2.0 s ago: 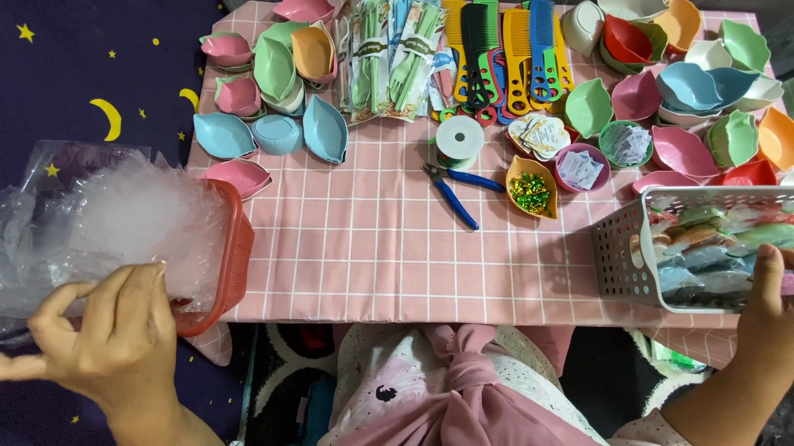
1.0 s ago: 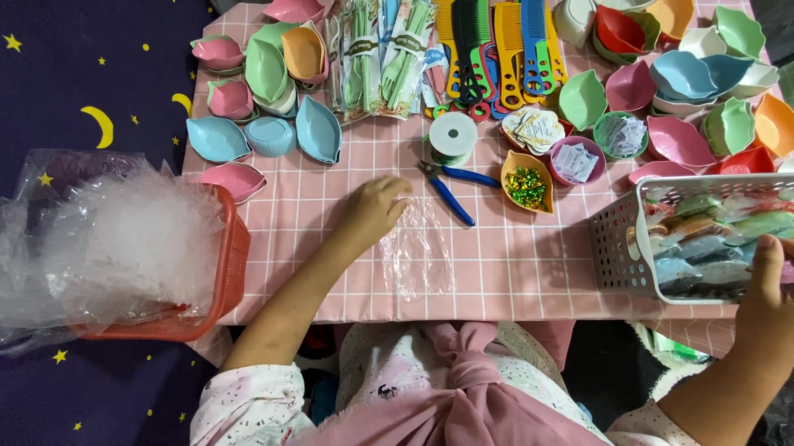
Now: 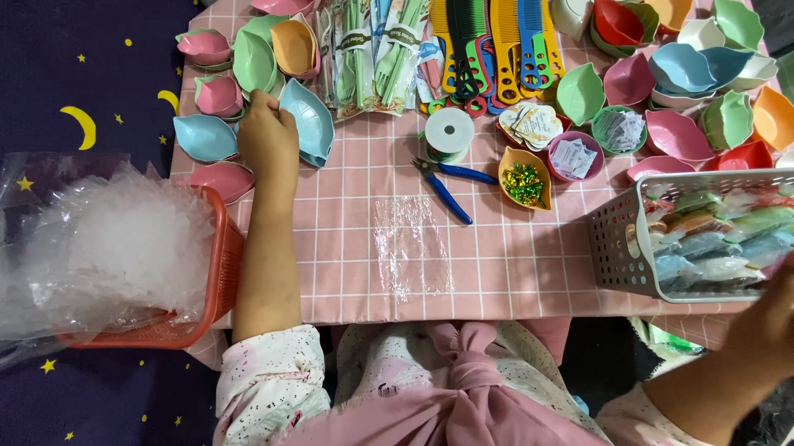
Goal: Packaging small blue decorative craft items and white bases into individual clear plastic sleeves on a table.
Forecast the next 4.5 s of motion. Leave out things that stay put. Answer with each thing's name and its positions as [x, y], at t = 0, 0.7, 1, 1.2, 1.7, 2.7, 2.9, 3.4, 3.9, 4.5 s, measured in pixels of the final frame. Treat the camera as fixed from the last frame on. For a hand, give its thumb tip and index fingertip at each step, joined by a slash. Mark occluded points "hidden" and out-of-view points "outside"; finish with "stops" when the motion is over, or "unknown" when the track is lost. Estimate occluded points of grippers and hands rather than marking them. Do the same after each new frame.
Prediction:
clear plastic sleeve: [413, 245] [413, 245] [413, 245] [415, 247] [415, 227] [411, 226] [410, 227] [397, 223] [399, 230] [399, 222]
blue leaf-shaped dish: [308, 119] [414, 146] [452, 144] [461, 153] [446, 158] [444, 122] [429, 135] [416, 168] [409, 213] [400, 211]
left hand: [276, 113]/[275, 110] [397, 155]/[383, 133] [388, 218]/[390, 194] [388, 211]/[391, 210] [416, 205]/[416, 200] [405, 189]/[409, 188] [408, 184]/[415, 181] [400, 173]/[398, 143] [391, 162]/[396, 167] [402, 170]/[414, 171]
right hand: [788, 259]/[774, 274] [448, 164]/[455, 154] [493, 130]/[486, 121] [499, 129]/[490, 117] [477, 133]/[468, 128] [479, 81]/[465, 72] [454, 96]/[441, 93] [434, 131]/[424, 130] [416, 175]/[415, 176] [402, 167]/[412, 178]

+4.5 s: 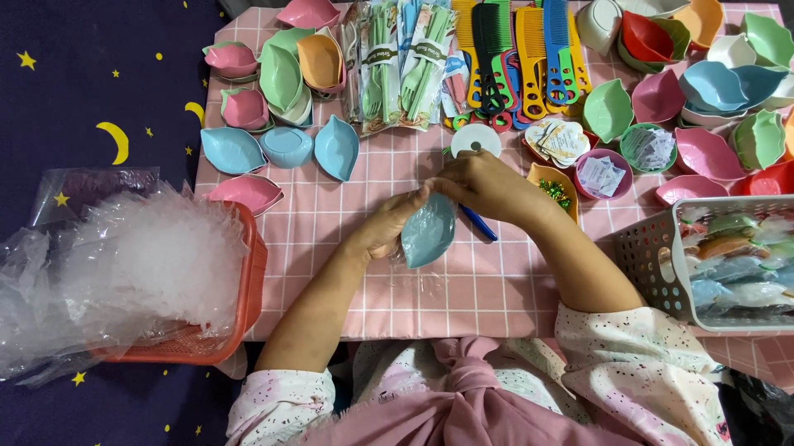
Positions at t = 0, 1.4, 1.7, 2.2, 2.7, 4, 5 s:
clear plastic sleeve: [426, 239] [437, 214] [436, 212] [435, 211] [438, 212] [444, 223] [446, 218]
blue leaf-shaped dish: [428, 229] [435, 219] [433, 217] [432, 216] [437, 218] [447, 235] [447, 229]
left hand: [428, 187]/[438, 186] [422, 189]/[437, 195] [421, 187]/[436, 192] [422, 187]/[435, 189] [426, 188]/[439, 195] [444, 198]/[461, 203] [452, 206]/[460, 193]
right hand: [432, 186]/[441, 196] [618, 127]/[616, 110] [632, 156]/[622, 168] [591, 172]/[617, 165] [625, 165]/[618, 172] [473, 191]/[461, 187] [462, 208]/[474, 202]

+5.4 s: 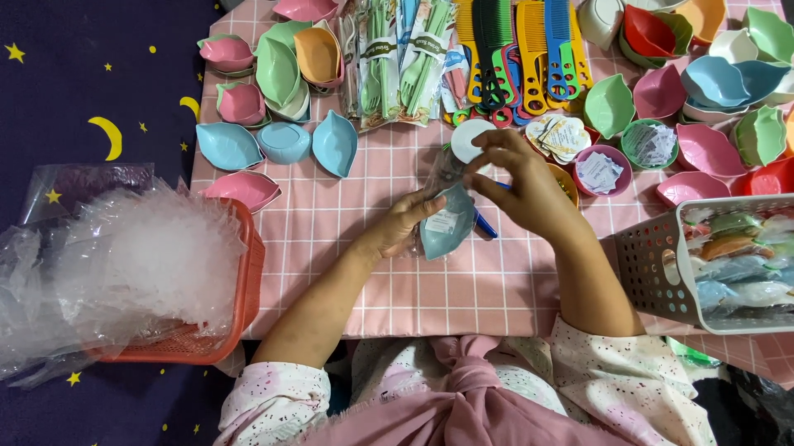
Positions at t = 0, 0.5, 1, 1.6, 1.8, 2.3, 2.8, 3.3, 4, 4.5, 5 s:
clear plastic sleeve: [445, 209] [440, 205] [437, 202] [432, 217] [435, 239] [429, 250] [427, 248] [427, 253] [440, 238] [432, 233] [453, 234]
blue leaf-shaped dish: [447, 221] [438, 210] [436, 207] [431, 226] [434, 250] [429, 261] [430, 259] [428, 265] [438, 246] [431, 239] [455, 243]
small white paper label: [442, 222] [435, 210] [437, 209] [427, 228] [431, 249] [425, 260] [427, 258] [421, 262] [436, 249] [445, 246] [453, 243]
left hand: [446, 204]/[457, 189] [432, 184]/[447, 169] [423, 174]/[437, 171] [423, 183]/[442, 184] [444, 209]/[456, 220] [444, 217]/[450, 211] [442, 211]/[447, 209] [443, 218]/[451, 215] [450, 211]/[446, 207] [437, 192]/[438, 188] [436, 205]/[438, 199]
right hand: [467, 182]/[465, 175] [465, 175]/[457, 171] [458, 178]/[461, 164] [462, 182]/[463, 168] [451, 213]/[440, 188] [454, 208]/[447, 212] [457, 218]/[446, 209] [455, 223]/[451, 218] [454, 202]/[452, 199] [450, 206]/[446, 202] [449, 204]/[446, 201]

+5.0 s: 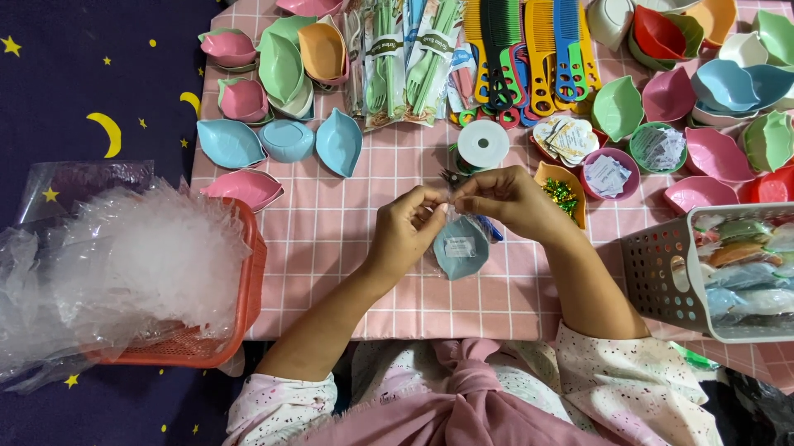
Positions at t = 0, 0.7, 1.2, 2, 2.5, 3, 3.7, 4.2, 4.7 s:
clear plastic sleeve: [459, 238] [462, 240] [467, 235] [453, 231] [445, 231] [438, 259] [433, 260] [434, 221] [447, 244]
blue leaf-shaped dish: [460, 247] [465, 249] [470, 241] [453, 236] [445, 236] [437, 268] [432, 266] [432, 223] [447, 249]
small white paper label: [459, 247] [463, 250] [467, 242] [452, 235] [443, 235] [434, 270] [428, 266] [436, 257] [445, 248]
left hand: [442, 208]/[444, 202] [435, 208]/[436, 207] [442, 210]/[442, 204] [436, 198]/[435, 194] [446, 201]/[448, 188] [447, 219]/[451, 202] [460, 232]/[453, 216] [444, 208]/[440, 209] [432, 202]/[431, 204]
right hand: [456, 207]/[452, 204] [449, 206]/[447, 197] [449, 198]/[442, 188] [447, 203]/[447, 169] [446, 206]/[443, 187] [456, 219]/[455, 200] [461, 217]/[467, 219] [460, 216]/[456, 189] [441, 217]/[440, 212]

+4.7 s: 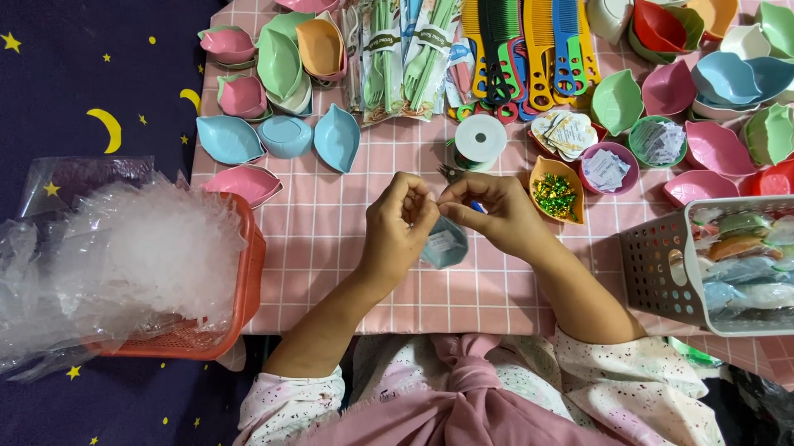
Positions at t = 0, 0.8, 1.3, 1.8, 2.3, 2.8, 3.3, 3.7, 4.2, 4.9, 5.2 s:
clear plastic sleeve: [443, 238] [432, 238] [432, 255] [430, 256] [441, 250] [424, 218] [411, 214] [405, 213] [421, 220] [439, 209] [445, 202]
blue leaf-shaped dish: [443, 243] [430, 243] [430, 262] [429, 263] [441, 256] [426, 221] [412, 217] [406, 217] [421, 225] [439, 214] [445, 206]
small white paper label: [440, 242] [423, 247] [423, 268] [419, 272] [431, 263] [424, 228] [409, 222] [401, 223] [413, 232] [431, 225] [443, 217]
left hand: [428, 196]/[426, 197] [442, 208]/[444, 198] [453, 217]/[465, 205] [451, 218]/[458, 211] [453, 212]/[464, 220] [411, 175]/[423, 184] [402, 177]/[413, 186] [404, 178]/[416, 187] [438, 187]/[446, 192] [451, 175]/[464, 175] [445, 172]/[452, 164]
right hand: [437, 211]/[436, 205] [449, 208]/[441, 198] [452, 222]/[450, 211] [458, 219]/[454, 211] [461, 209]/[463, 207] [454, 222]/[453, 207] [541, 177]/[541, 177] [551, 181]/[548, 184] [552, 185]/[547, 185] [557, 199]/[562, 196] [554, 194]/[559, 193]

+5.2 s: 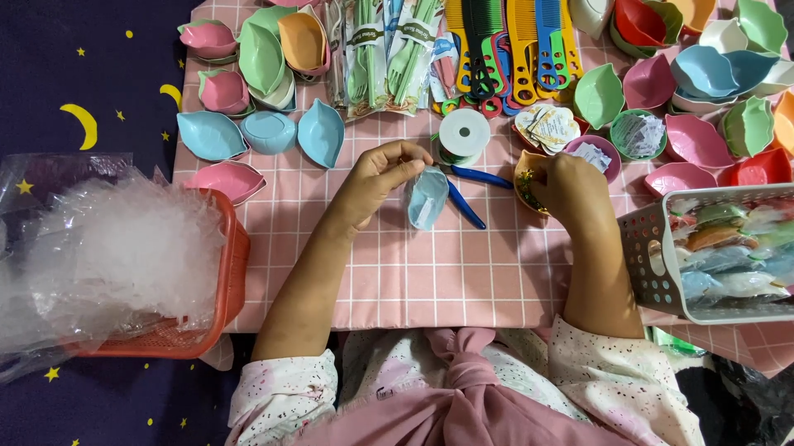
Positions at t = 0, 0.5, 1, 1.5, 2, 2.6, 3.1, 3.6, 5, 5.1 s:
clear plastic sleeve: [427, 196] [424, 186] [432, 194] [448, 210] [449, 220] [450, 207] [455, 204] [454, 201] [437, 208] [437, 204]
blue leaf-shaped dish: [427, 199] [425, 187] [433, 196] [449, 212] [452, 222] [452, 208] [457, 205] [455, 202] [437, 211] [437, 205]
small white paper label: [426, 211] [427, 197] [436, 206] [452, 221] hidden hidden hidden hidden hidden hidden
green metallic twist tie: hidden hidden [544, 186] [478, 196] [461, 190] [443, 183] [441, 182] hidden [446, 179] [448, 174]
left hand: [427, 166]/[434, 157] [410, 163]/[417, 157] [415, 171]/[423, 167] [433, 186]/[440, 182] [435, 187]/[444, 181] [444, 198]/[447, 175] [444, 196]/[443, 178] [442, 188]/[446, 178] stops
right hand: [538, 188]/[543, 187] [552, 196]/[555, 194] [549, 190]/[557, 187] [489, 209]/[485, 195] [440, 207]/[434, 208] [446, 192]/[447, 187] [446, 182]/[447, 181] [450, 179]/[446, 175] [443, 180]/[441, 173] [451, 170]/[445, 168]

